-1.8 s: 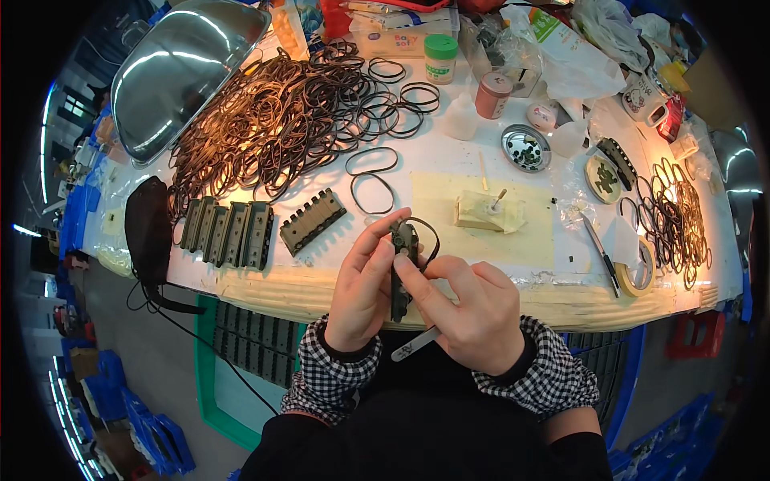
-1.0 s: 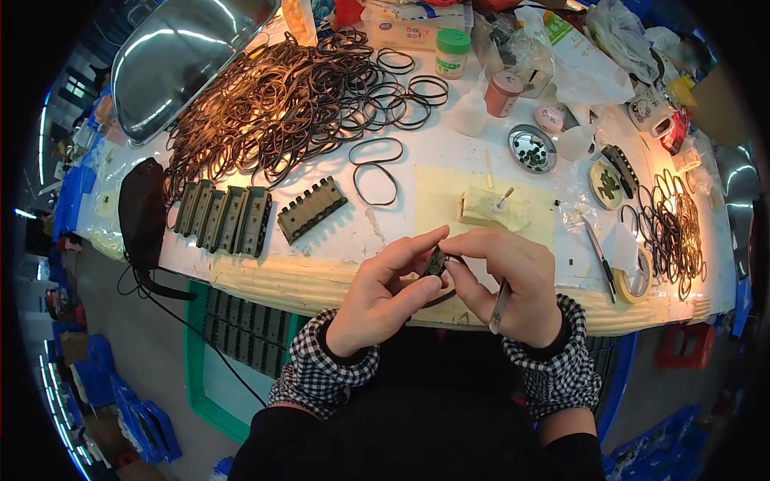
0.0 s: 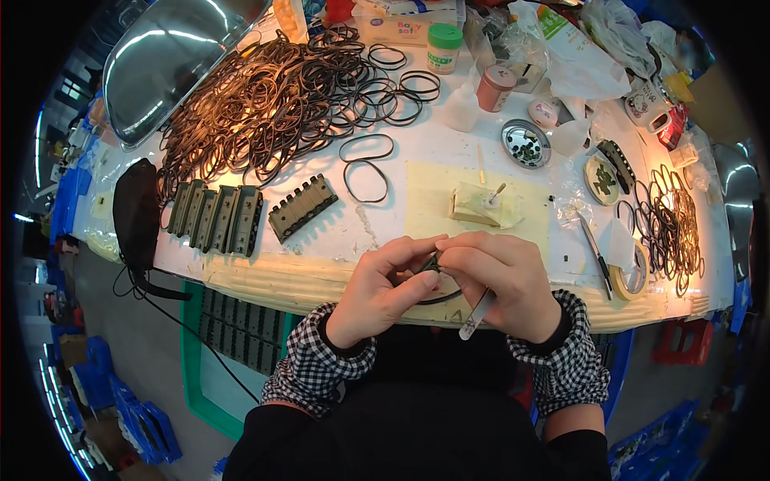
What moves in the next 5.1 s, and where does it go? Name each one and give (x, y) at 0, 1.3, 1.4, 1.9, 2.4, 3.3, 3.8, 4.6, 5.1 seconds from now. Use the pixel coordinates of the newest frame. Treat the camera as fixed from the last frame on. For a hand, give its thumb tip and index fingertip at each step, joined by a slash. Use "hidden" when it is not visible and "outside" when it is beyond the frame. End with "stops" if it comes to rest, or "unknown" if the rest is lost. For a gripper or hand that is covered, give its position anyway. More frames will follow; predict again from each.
dark green model tank chassis: (423, 269) (429, 284) (429, 285) (429, 293) (434, 287) (431, 282) (429, 276) (410, 254) (408, 256)
black rubber track band: (440, 286) (446, 292) (446, 293) (448, 293) (450, 290) (444, 282) (440, 278) (412, 254) (410, 256)
metal tweezers: (484, 304) (485, 311) (485, 310) (492, 302) (489, 308) (483, 314) (478, 307) (464, 319) (462, 312)
left hand: (436, 277)/(447, 239) (432, 278)/(451, 244) (434, 278)/(453, 244) (438, 275)/(456, 242) (435, 268)/(442, 222) (425, 260)/(433, 222) (418, 258)/(425, 238) (391, 223)/(394, 211) (388, 221)/(392, 210)
right hand: (460, 287)/(452, 264) (464, 286)/(452, 262) (462, 287)/(451, 263) (465, 290)/(458, 264) (465, 281)/(460, 258) (464, 289)/(444, 251) (456, 281)/(441, 250) (424, 308)/(424, 292) (427, 297)/(433, 287)

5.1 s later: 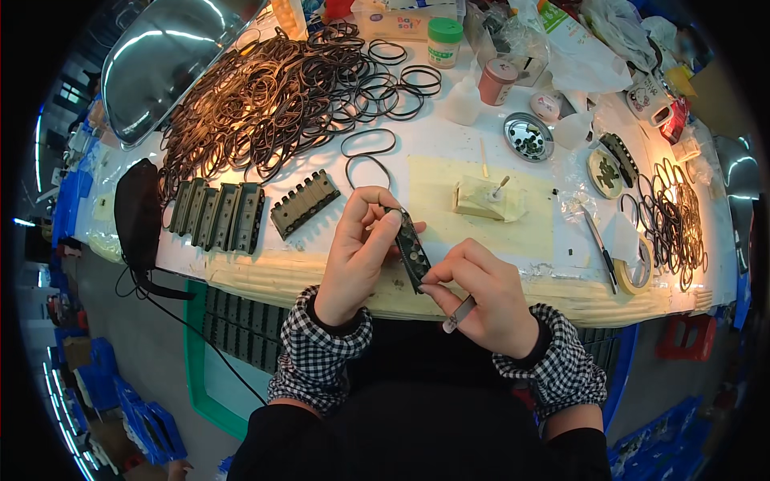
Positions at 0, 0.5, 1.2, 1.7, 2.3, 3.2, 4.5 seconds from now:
metal tweezers: (467, 307) (450, 334) (449, 350) (471, 296) (462, 335) (462, 308) (474, 292)
right hand: (431, 291)/(437, 282) (435, 303)/(433, 294) (442, 310)/(431, 299) (436, 278)/(447, 279) (448, 303)/(436, 290) (443, 303)/(446, 300) (440, 295)/(443, 296)

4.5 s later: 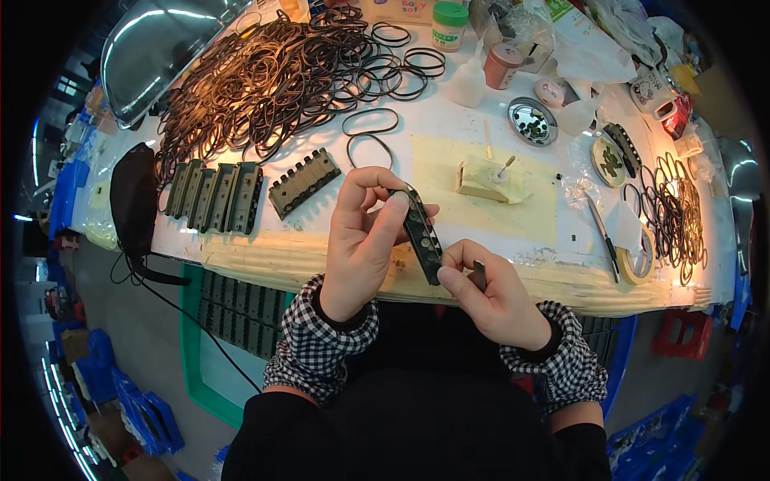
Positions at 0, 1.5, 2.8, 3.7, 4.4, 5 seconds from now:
dark green model tank chassis: (422, 236) (442, 258) (432, 286) (439, 277) (441, 267) (445, 260)
black rubber track band: (425, 236) (446, 258) (436, 287) (442, 280) (450, 268) (452, 261)
metal tweezers: (478, 274) (510, 260) (522, 240) (522, 260) (521, 279) (516, 284)
left hand: (402, 201)/(399, 183) (429, 240)/(425, 203) (446, 259)/(442, 258) (448, 269)/(445, 267) (441, 278)/(447, 253) (440, 270)/(441, 250)
right hand: (443, 277)/(446, 278) (457, 238)/(453, 222) (466, 248)/(459, 223) (467, 267)/(468, 243) (465, 271)/(472, 250) (464, 268)/(466, 242)

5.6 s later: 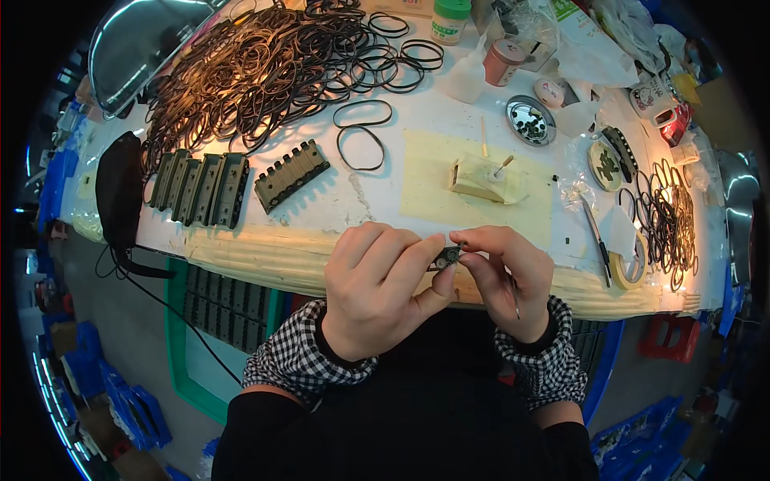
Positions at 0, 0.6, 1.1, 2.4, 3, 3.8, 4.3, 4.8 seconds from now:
dark green model tank chassis: (438, 260) (447, 251) (428, 251) (427, 251) (427, 256) (418, 262) (427, 248) (425, 275)
black rubber track band: (444, 260) (452, 251) (430, 252) (432, 250) (432, 255) (420, 263) (433, 248) (428, 277)
metal tweezers: (513, 283) (516, 279) (510, 263) (507, 260) (507, 261) (503, 265) (505, 259) (513, 263)
left hand: (436, 264)/(436, 240) (439, 260)/(441, 232) (443, 262)/(436, 233) (432, 259)/(435, 214) (433, 263)/(443, 220) (434, 263)/(442, 220) (432, 263)/(439, 217) (441, 279)/(450, 223)
right hand: (459, 258)/(462, 235) (463, 252)/(468, 221) (465, 235)/(470, 212) (450, 239)/(449, 235) (451, 243)/(451, 238) (455, 250)/(453, 241) (453, 247)/(449, 236) (456, 255)/(457, 243)

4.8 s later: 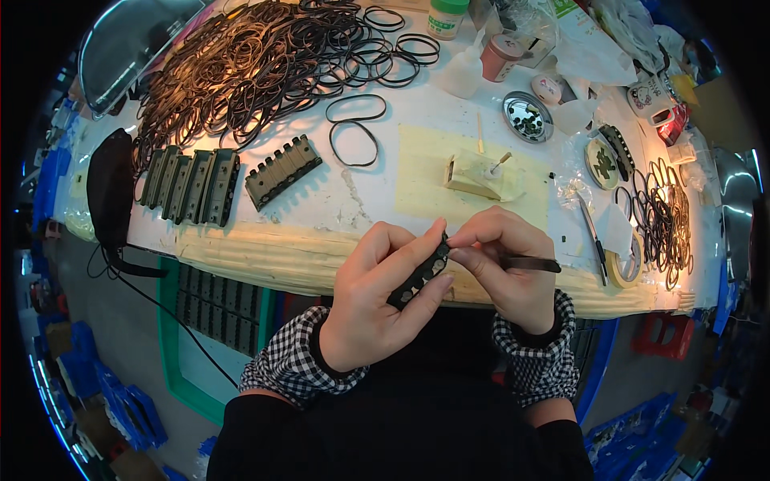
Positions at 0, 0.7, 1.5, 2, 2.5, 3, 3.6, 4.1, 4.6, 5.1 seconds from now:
dark green model tank chassis: (420, 274) (430, 266) (428, 259) (428, 270) (419, 295) (406, 302) (420, 267) (421, 272) (426, 266) (428, 262)
black rubber track band: (423, 277) (440, 266) (436, 256) (438, 269) (426, 297) (411, 305) (424, 269) (425, 273) (430, 267) (431, 263)
metal tweezers: (510, 262) (505, 258) (498, 267) (506, 262) (514, 255) (509, 265) (506, 276) (505, 279) (505, 279) (506, 289)
left hand: (437, 278)/(446, 221) (433, 253)/(428, 200) (428, 239)/(422, 192) (429, 247)/(429, 201) (435, 267)/(445, 224) (429, 275)/(448, 243) (416, 278)/(428, 247) (421, 276)/(429, 250) (421, 272)/(427, 248) (422, 274)/(423, 253)
right hand: (452, 253)/(453, 241) (450, 241)/(448, 227) (440, 251)/(441, 238) (451, 235)/(447, 227) (457, 249)/(454, 244) (455, 262)/(454, 243) (447, 270)/(445, 243) (448, 274)/(447, 249) (448, 270)/(447, 247) (447, 267)/(442, 245)

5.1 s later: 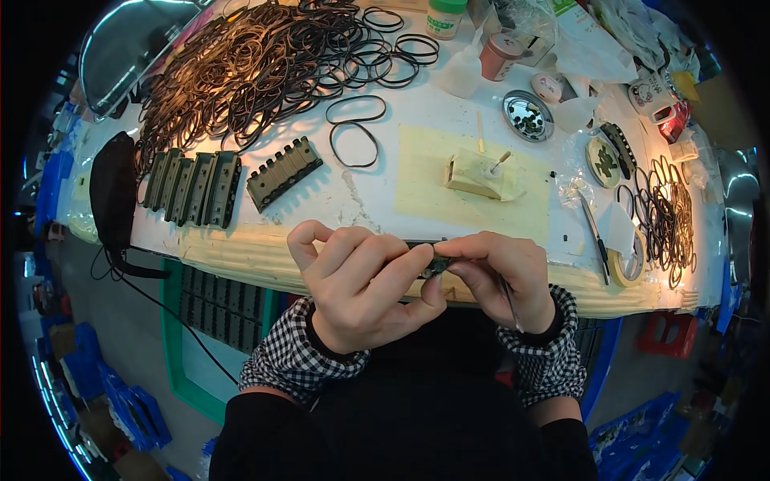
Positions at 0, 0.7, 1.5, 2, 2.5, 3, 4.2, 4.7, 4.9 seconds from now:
dark green model tank chassis: (427, 262) (426, 263) (410, 241) (412, 241) (412, 241) (412, 241) (411, 239) (437, 209) (440, 210)
black rubber track band: (431, 263) (430, 264) (412, 244) (414, 245) (415, 246) (414, 244) (413, 243) (439, 213) (442, 214)
metal tweezers: (505, 289) (504, 291) (490, 277) (495, 272) (482, 301) (504, 262) (541, 297) (538, 189) (531, 188)
left hand: (422, 274)/(422, 253) (424, 274)/(420, 254) (421, 248)/(402, 234) (422, 250)/(404, 237) (423, 252)/(407, 240) (417, 249)/(405, 238) (426, 249)/(406, 234) (438, 223)/(430, 207) (439, 224)/(431, 206)
right hand: (447, 267)/(441, 245) (445, 270)/(440, 247) (459, 272)/(467, 244) (450, 270)/(455, 245) (445, 286)/(444, 261) (461, 263)/(457, 241) (484, 284)/(487, 256) (508, 168)/(520, 149) (506, 166)/(516, 153)

